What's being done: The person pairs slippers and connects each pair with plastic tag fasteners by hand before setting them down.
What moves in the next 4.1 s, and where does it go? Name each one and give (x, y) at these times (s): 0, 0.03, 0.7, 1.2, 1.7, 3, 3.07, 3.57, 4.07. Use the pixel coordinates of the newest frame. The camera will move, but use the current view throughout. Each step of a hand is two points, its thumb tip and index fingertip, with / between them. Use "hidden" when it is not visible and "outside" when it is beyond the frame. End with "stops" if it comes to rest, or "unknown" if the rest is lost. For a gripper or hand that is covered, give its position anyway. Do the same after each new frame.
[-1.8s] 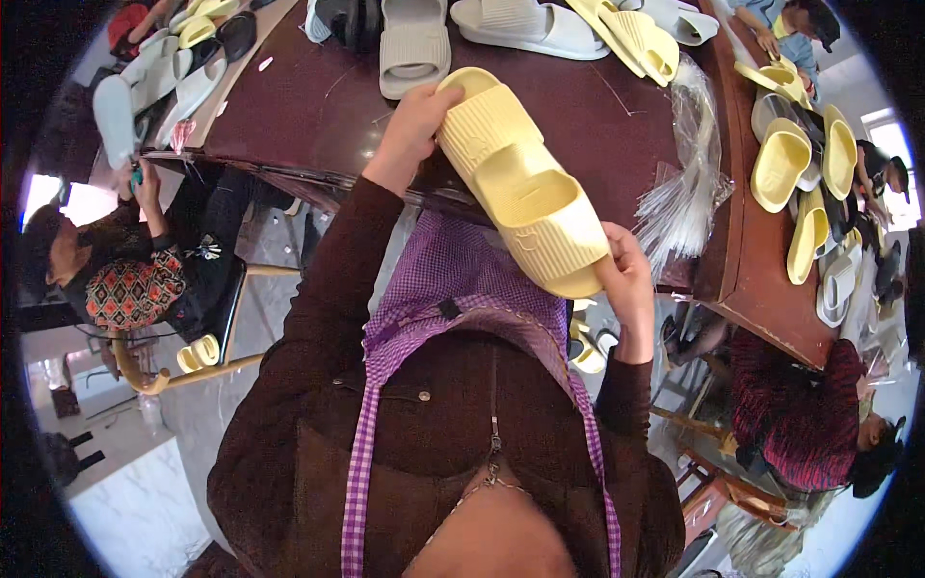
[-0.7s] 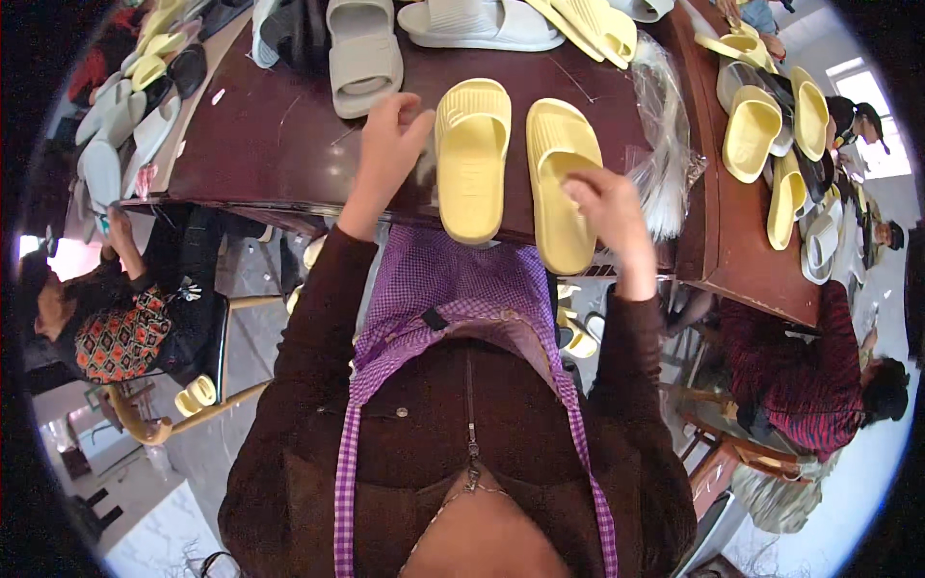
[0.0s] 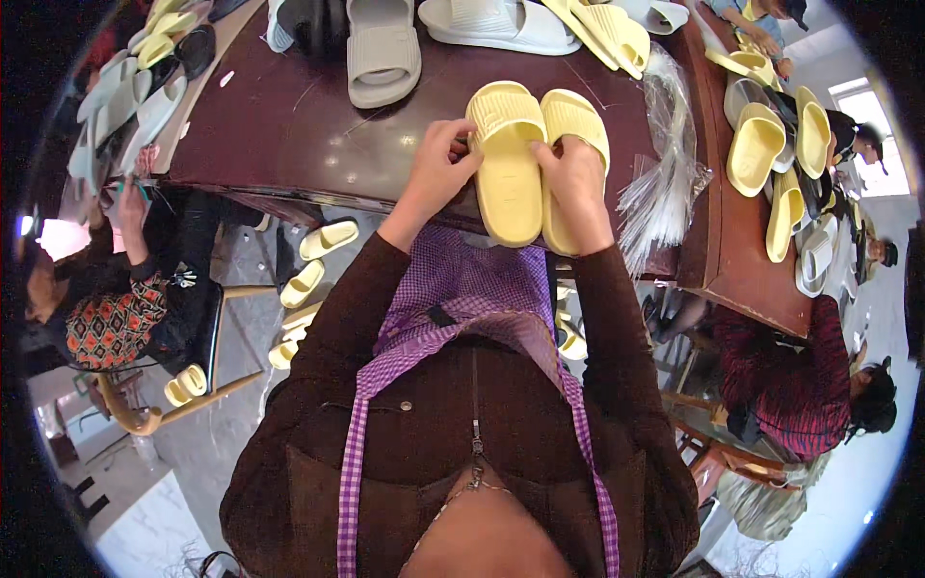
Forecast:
yellow slipper with sticker on sole: (507, 162) (507, 161) (661, 189) (653, 185) (622, 179) (641, 187) (642, 189) (646, 194) (653, 202)
yellow slipper: (575, 162) (575, 161) (579, 152) (565, 150) (530, 153) (559, 161) (560, 161) (560, 162) (568, 164)
left hand: (475, 153)/(469, 129) (475, 154)/(470, 129) (441, 144)/(445, 135) stops
right hand: (542, 148)/(559, 153) (544, 147)/(561, 153) (642, 198)/(661, 184) (653, 194)/(656, 181) (652, 187)/(640, 173) (631, 209)/(611, 176) (630, 210)/(610, 178) (626, 219)/(607, 188) (629, 232)/(611, 200)

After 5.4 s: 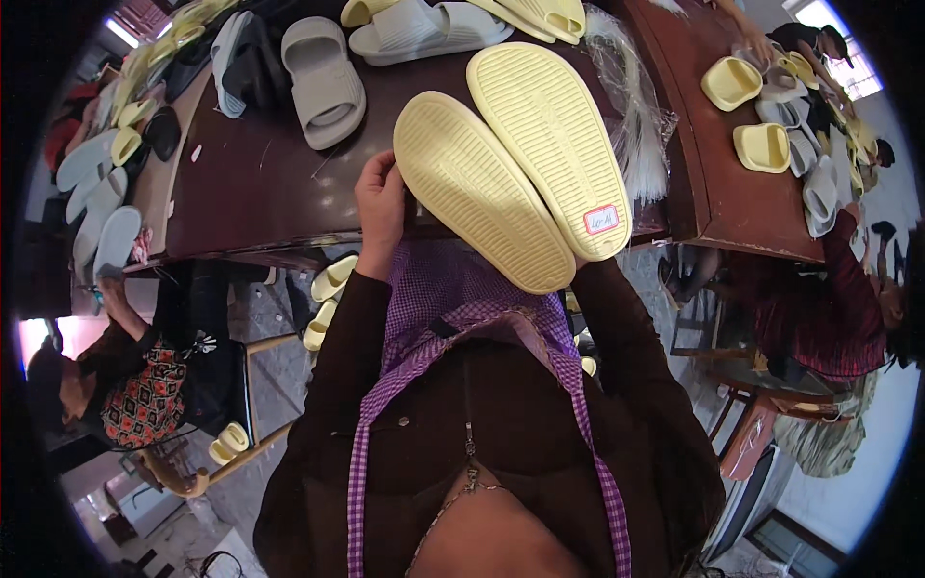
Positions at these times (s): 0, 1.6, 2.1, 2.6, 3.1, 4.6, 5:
yellow slipper with sticker on sole: (552, 147) (390, 266) (373, 306) (349, 309) (348, 319) (325, 428) (335, 397)
yellow slipper: (481, 192) (392, 333) (431, 315) (403, 311) (406, 320) (338, 166) (341, 287)
left hand: (399, 161)/(401, 150) (288, 374)/(283, 362) (397, 344)/(357, 329) (372, 365)/(325, 338) (374, 387)/(337, 349) (335, 440)/(328, 428) (340, 412)/(336, 397)
right hand: (578, 186)/(550, 161) (513, 239)/(483, 249) (375, 298)/(368, 289) (361, 296)/(350, 286) (355, 296)/(348, 288) (356, 170)/(362, 150) (354, 257)/(344, 265)

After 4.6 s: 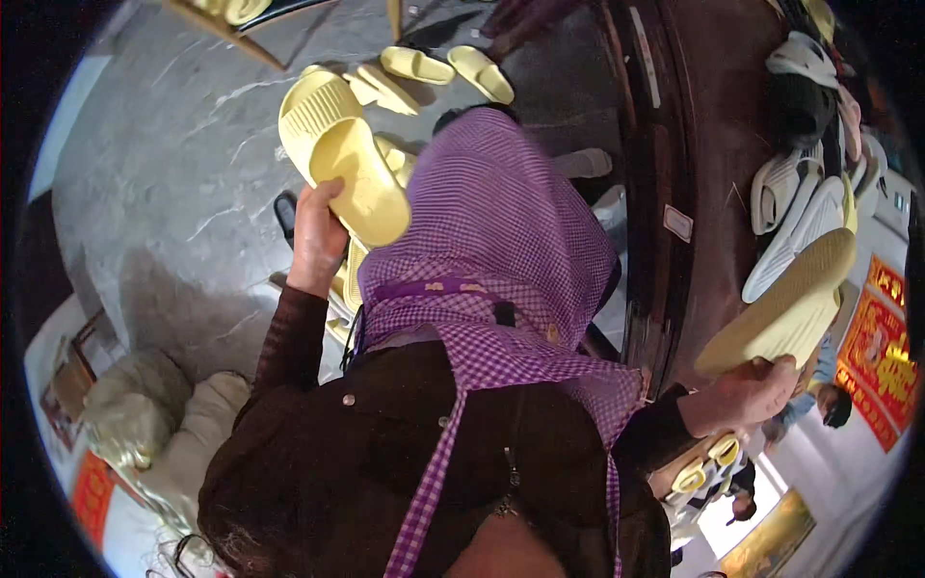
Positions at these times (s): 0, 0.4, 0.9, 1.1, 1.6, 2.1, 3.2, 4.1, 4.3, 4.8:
yellow slipper with sticker on sole: (343, 156) (400, 162) (414, 170) (427, 187) (517, 173) (722, 214) (734, 117) stops
yellow slipper: (781, 308) (630, 217) (560, 193) (564, 196) (716, 204) (767, 349) (650, 166) (575, 171) (570, 196) (564, 221)
left hand: (337, 184)/(345, 160) (391, 182)/(401, 161) (407, 192)/(417, 170) (415, 212)/(425, 189) (499, 198)/(512, 161) (716, 228)/(720, 193) (451, 73)/(442, 55) (405, 82)/(398, 83) (402, 79)/(394, 77) (393, 67)/(385, 68)
right hand: (785, 358)/(786, 344) (681, 261)/(667, 238) (610, 197)/(594, 195) (606, 205)/(591, 205) (744, 260)/(738, 240) (773, 395)/(785, 365) (696, 181)/(680, 156) (609, 164)/(591, 158) (600, 194)/(585, 193) (598, 203)/(583, 205)

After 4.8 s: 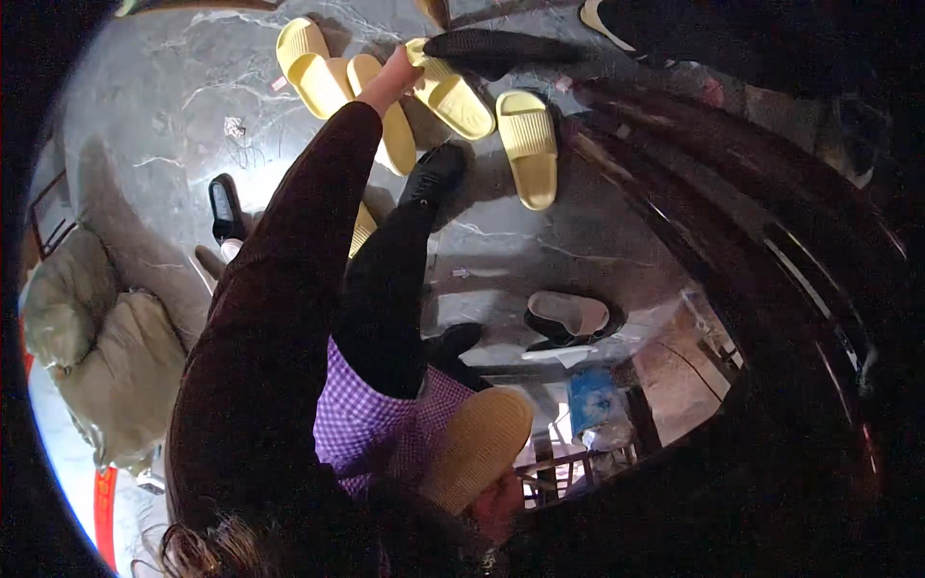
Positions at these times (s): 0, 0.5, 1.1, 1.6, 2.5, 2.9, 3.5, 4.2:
yellow slipper: (477, 448) (484, 438) (519, 500) outside outside outside outside outside
yellow slipper: (449, 91) (424, 114) (259, 328) outside outside outside outside (189, 464)
left hand: (425, 64)/(415, 57) (418, 129)/(412, 112) (262, 345)/(250, 268) (261, 532)/(212, 500) (232, 495)/(220, 523) (230, 511)/(223, 537) (256, 567)/(249, 559) (168, 409)/(177, 393)
right hand: (522, 454)/(510, 439) (497, 471)/(503, 462) (508, 540)/(494, 530) outside outside outside outside outside

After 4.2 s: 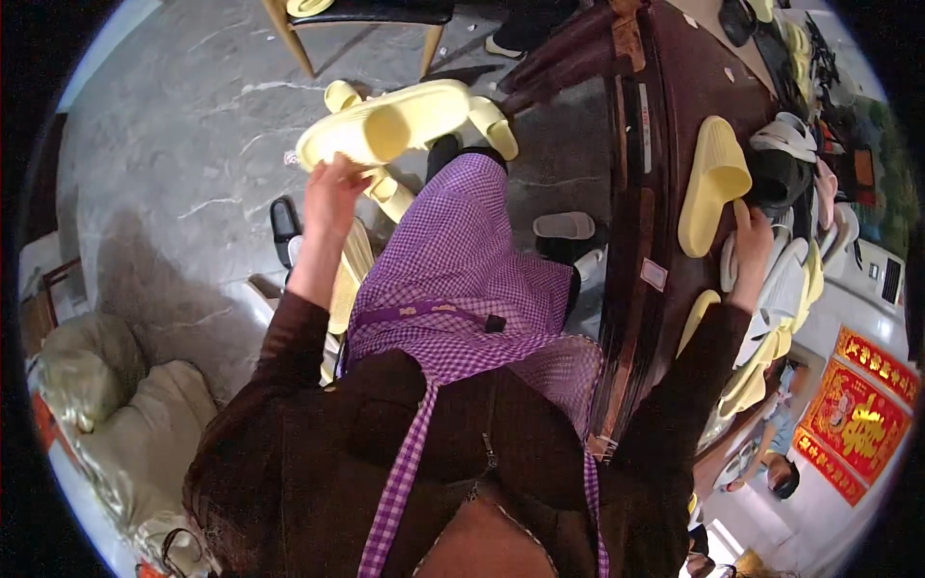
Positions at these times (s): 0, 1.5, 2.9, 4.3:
yellow slipper: (383, 124) (267, 227) (406, 102) (437, 89)
left hand: (341, 152)/(346, 152) (241, 241)/(249, 244) (390, 109)/(395, 115) (417, 93)/(420, 99)
right hand: (743, 203)/(747, 208) (747, 199)/(745, 193) (523, 237)/(534, 222) (494, 280)/(494, 272)

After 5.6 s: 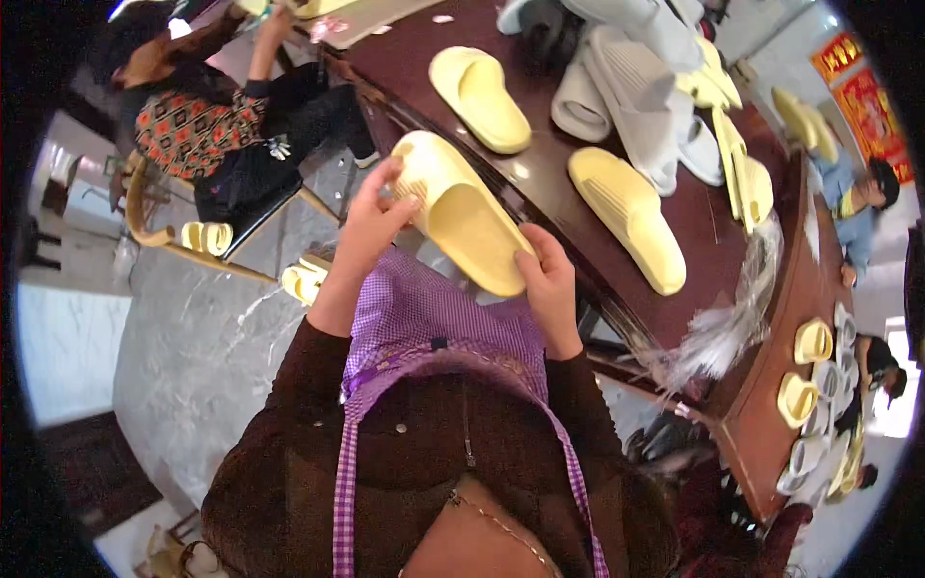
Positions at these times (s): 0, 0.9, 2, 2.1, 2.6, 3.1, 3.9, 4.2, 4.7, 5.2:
yellow slipper with sticker on sole: (480, 98) (480, 98) (480, 98) (480, 98) (480, 98) (499, 79) (438, 181) (385, 193) (373, 193) hidden
yellow slipper: (627, 217) (615, 179) (625, 175) (629, 164) (618, 214) stops
yellow slipper: (460, 212) (444, 196) (468, 196) (388, 186) (352, 202) (339, 199) (316, 244) (288, 261) (303, 260) (303, 256)
left hand: (412, 195)/(404, 171) (415, 210)/(383, 159) (451, 185)/(446, 140) (374, 181)/(421, 149) (335, 203)/(379, 171) (334, 182)/(381, 159) (300, 224)/(339, 195) (258, 268)/(286, 232) (275, 268)/(307, 232) (281, 260)/(306, 222)
right hand: (517, 254)/(522, 229) (625, 210)/(628, 209) (636, 184)/(633, 201) (642, 188)/(641, 204) (584, 121)/(593, 115) (503, 67)/(517, 73) (432, 188)/(412, 205) (387, 200)/(366, 213) (377, 201)/(348, 218) unknown

